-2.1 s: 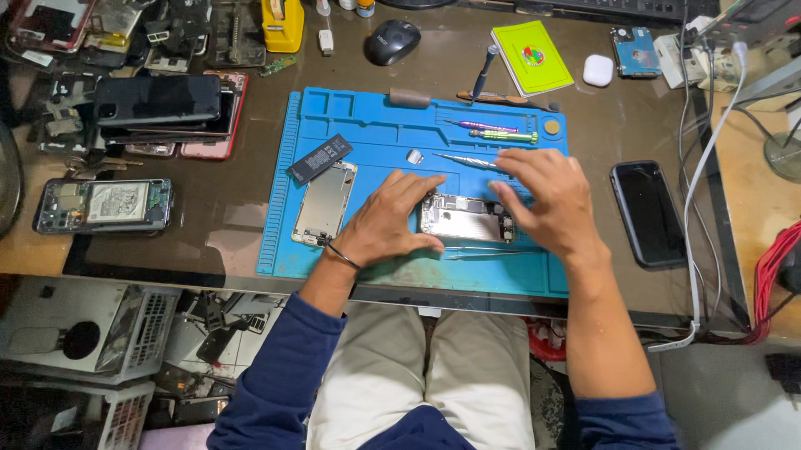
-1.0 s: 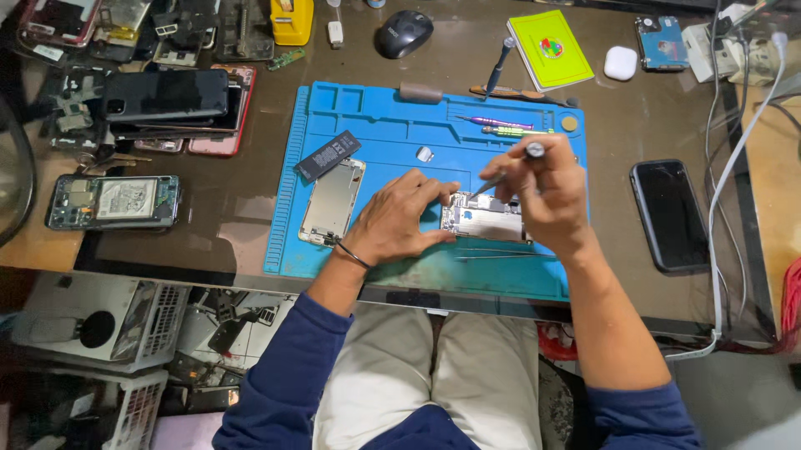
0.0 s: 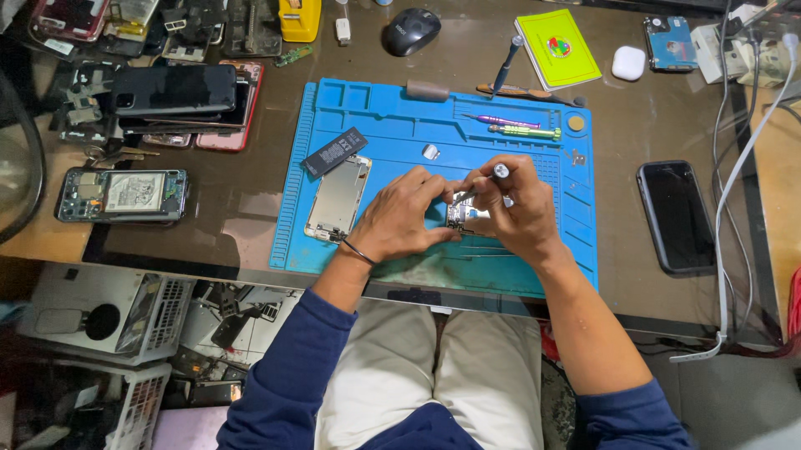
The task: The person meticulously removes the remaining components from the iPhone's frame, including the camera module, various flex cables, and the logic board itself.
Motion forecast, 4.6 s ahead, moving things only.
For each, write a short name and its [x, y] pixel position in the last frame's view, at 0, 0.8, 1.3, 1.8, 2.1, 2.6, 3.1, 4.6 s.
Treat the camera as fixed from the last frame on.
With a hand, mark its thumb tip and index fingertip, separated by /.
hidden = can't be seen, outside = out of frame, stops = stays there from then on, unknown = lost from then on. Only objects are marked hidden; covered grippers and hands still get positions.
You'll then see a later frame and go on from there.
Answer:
silver precision screwdriver: [478, 188] [464, 180] [473, 179] [467, 191] [468, 192] [469, 193] [460, 192] [552, 197]
opened iPhone frame with logic board: [488, 214] [474, 220] [476, 222] [472, 221] [472, 222] [487, 223] stops
left hand: [456, 240]/[449, 201] [458, 239]/[458, 182] [457, 238]/[454, 186] [456, 241]/[455, 197] [455, 240]/[454, 194] [462, 208]/[469, 195] [466, 206]/[454, 191] [460, 192]/[455, 203]
right hand: [482, 179]/[488, 173] [450, 176]/[474, 176] [451, 180]/[485, 179] [463, 196]/[465, 189] [460, 195]/[460, 181] [461, 188]/[454, 168] [464, 181]/[451, 162] [542, 201]/[539, 200]

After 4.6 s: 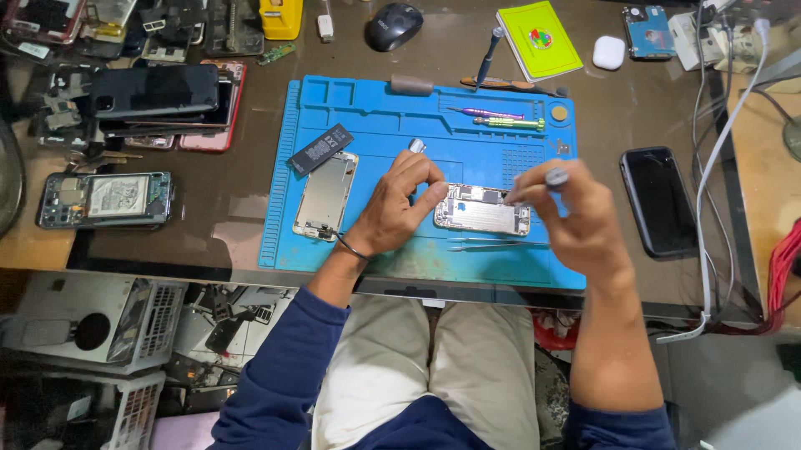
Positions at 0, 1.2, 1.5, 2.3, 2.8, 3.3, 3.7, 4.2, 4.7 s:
silver precision screwdriver: [536, 185] [462, 204] [579, 166] [565, 178] [459, 229] [461, 231] [483, 214] [495, 212] [478, 224]
opened iPhone frame with logic board: [482, 210] [482, 210] [482, 210] [478, 210] [471, 205] [470, 206] [463, 214] [463, 212] [469, 206]
left hand: [446, 184]/[442, 195] [430, 187]/[458, 187] [444, 196]/[456, 172] [458, 234]/[461, 177] [444, 224]/[462, 163] [441, 232]/[457, 165] [440, 243]/[453, 165] [437, 237]/[456, 173] [437, 231]/[459, 173]
right hand: [526, 189]/[524, 189] [472, 194]/[463, 200] [570, 171]/[571, 162] [555, 180]/[555, 167] [467, 223]/[448, 217] [476, 224]/[447, 217] [478, 218]/[474, 206] [505, 215]/[515, 207] [484, 223]/[493, 219]

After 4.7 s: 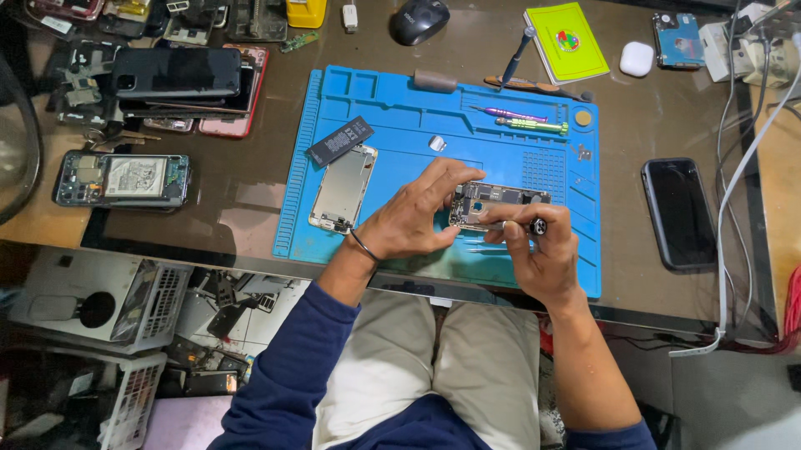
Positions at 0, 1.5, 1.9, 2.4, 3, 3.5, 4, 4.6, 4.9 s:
silver precision screwdriver: [501, 226] [492, 224] [493, 222] [508, 204] stops
left hand: [454, 230]/[482, 173] [455, 227]/[482, 164] [455, 229]/[481, 165] [453, 230]/[482, 177] [457, 228]/[471, 194] [456, 230]/[463, 202] [456, 229]/[462, 204] [456, 230]/[450, 216] [454, 227]/[450, 213]
right hand: [507, 225]/[516, 222] [492, 224]/[502, 224] [495, 220]/[503, 219] [526, 198]/[530, 194] [536, 179]/[538, 178] [539, 183]/[543, 180] [537, 185]/[539, 183] stops

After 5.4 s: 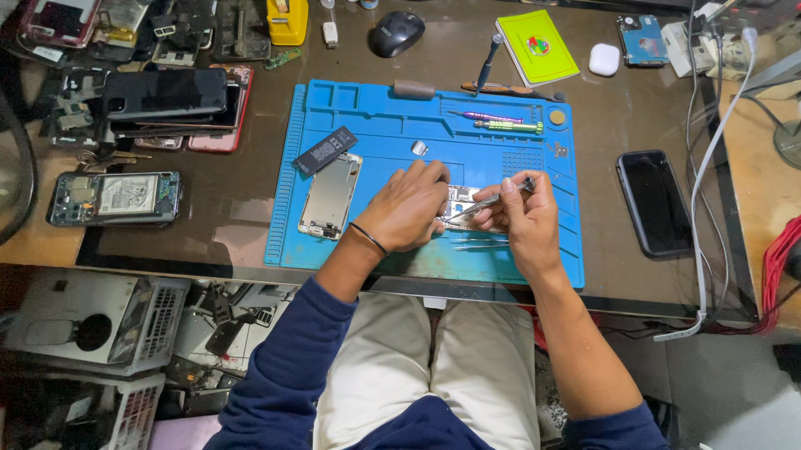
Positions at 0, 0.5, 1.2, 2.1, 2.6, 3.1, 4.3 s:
silver precision screwdriver: [488, 201] [488, 200] [489, 200] [489, 200] [496, 196] [501, 201] [466, 198]
left hand: [440, 228]/[434, 217] [441, 228]/[434, 215] [441, 229]/[435, 214] [440, 228]/[434, 215] [441, 230]/[435, 213] [441, 230]/[435, 215] [442, 234]/[441, 190]
right hand: [509, 182]/[512, 180] [508, 181]/[511, 179] [509, 181]/[512, 180] [509, 182]/[512, 180] [514, 180]/[517, 178] [503, 213]/[499, 207] [469, 211]/[446, 220]

